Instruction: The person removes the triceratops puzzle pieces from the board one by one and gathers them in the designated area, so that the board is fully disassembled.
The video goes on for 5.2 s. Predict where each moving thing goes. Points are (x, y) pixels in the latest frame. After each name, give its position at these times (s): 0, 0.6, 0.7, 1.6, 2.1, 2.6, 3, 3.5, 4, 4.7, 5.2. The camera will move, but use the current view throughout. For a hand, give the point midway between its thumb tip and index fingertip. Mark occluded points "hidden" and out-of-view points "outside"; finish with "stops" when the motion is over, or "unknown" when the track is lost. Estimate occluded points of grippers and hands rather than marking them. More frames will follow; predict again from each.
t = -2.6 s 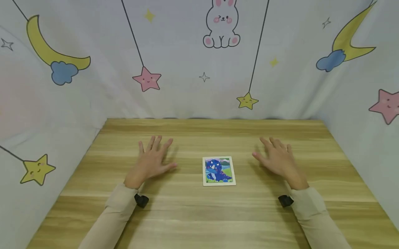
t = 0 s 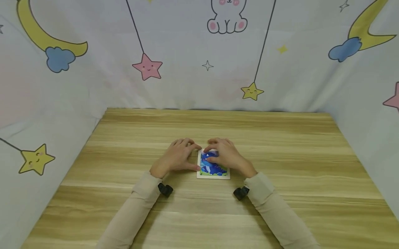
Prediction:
pink and blue puzzle piece: (204, 156) (197, 155) (196, 155) (196, 153) (196, 153) (198, 153) (212, 147) (233, 148) stops
blue puzzle piece with white horn and pink edge: (213, 152) (213, 152) (213, 152) (213, 152) (213, 152) (213, 152) (213, 152) (213, 152) (213, 152) (213, 152) (204, 148)
light blue puzzle piece: (205, 163) (197, 163) stops
dark blue puzzle piece: (213, 165) (205, 165) stops
left hand: (198, 158) (190, 157) stops
right hand: (202, 155) (194, 155) (193, 155) (193, 154) (192, 153) (194, 150) (207, 142) (229, 144) (231, 144) (211, 148) (200, 153)

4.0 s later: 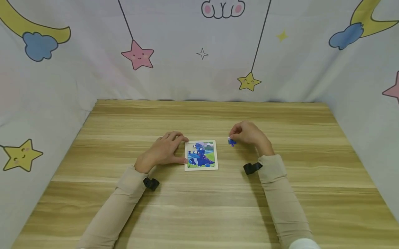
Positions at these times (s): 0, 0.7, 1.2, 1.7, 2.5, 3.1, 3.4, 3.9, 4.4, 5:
blue puzzle piece with white horn and pink edge: (199, 147) (199, 147) (198, 148) (199, 148) (199, 145) (205, 144) (220, 141) (239, 139) (245, 140) (245, 140)
right hand: (227, 137) (207, 141) (195, 146) (196, 146) (197, 143) (204, 140) (217, 137) (236, 136) (241, 137) (241, 137)

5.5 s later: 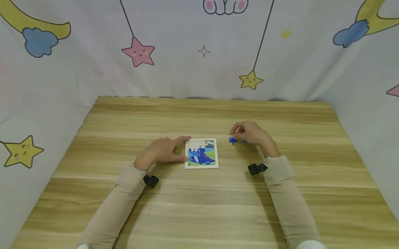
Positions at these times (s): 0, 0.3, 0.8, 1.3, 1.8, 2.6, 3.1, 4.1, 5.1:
gray-green and white landscape puzzle piece: (209, 145) (209, 145) (209, 144) (209, 144) (209, 143) (209, 144) (222, 141) (258, 137) (261, 140)
right hand: (229, 135) (218, 137) (207, 143) (206, 145) (206, 145) (206, 139) (220, 136) (254, 132) (252, 132)

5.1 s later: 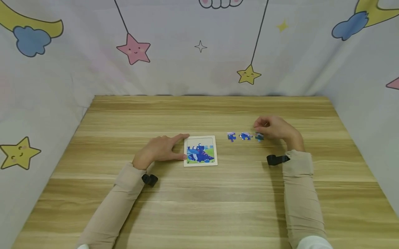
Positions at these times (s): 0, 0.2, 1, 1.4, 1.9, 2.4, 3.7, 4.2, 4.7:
light blue puzzle piece: (192, 151) (192, 151) (192, 151) (192, 151) (192, 151) (192, 150) (211, 139) (228, 143) (232, 147)
right hand: (250, 129) (242, 129) (195, 146) (189, 152) (189, 152) (189, 149) (210, 136) (226, 139) (229, 144)

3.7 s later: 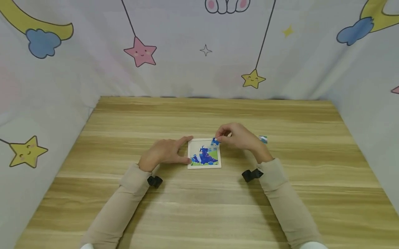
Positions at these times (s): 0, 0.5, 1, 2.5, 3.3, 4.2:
light blue puzzle piece: (215, 142) (232, 146) (236, 151) hidden hidden (235, 152)
dark blue puzzle piece: (204, 153) (204, 153) (204, 153) (203, 152) (205, 152) (213, 148)
right hand: (213, 139) (230, 142) (233, 147) (200, 153) (200, 152) (211, 141)

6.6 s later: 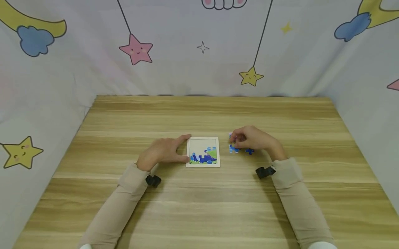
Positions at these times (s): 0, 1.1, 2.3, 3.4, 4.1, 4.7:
green and light blue puzzle piece: (211, 151) (212, 150) (257, 140) (262, 148) stops
right hand: (229, 144) (210, 150) (255, 138) (256, 142) (216, 147) (191, 157)

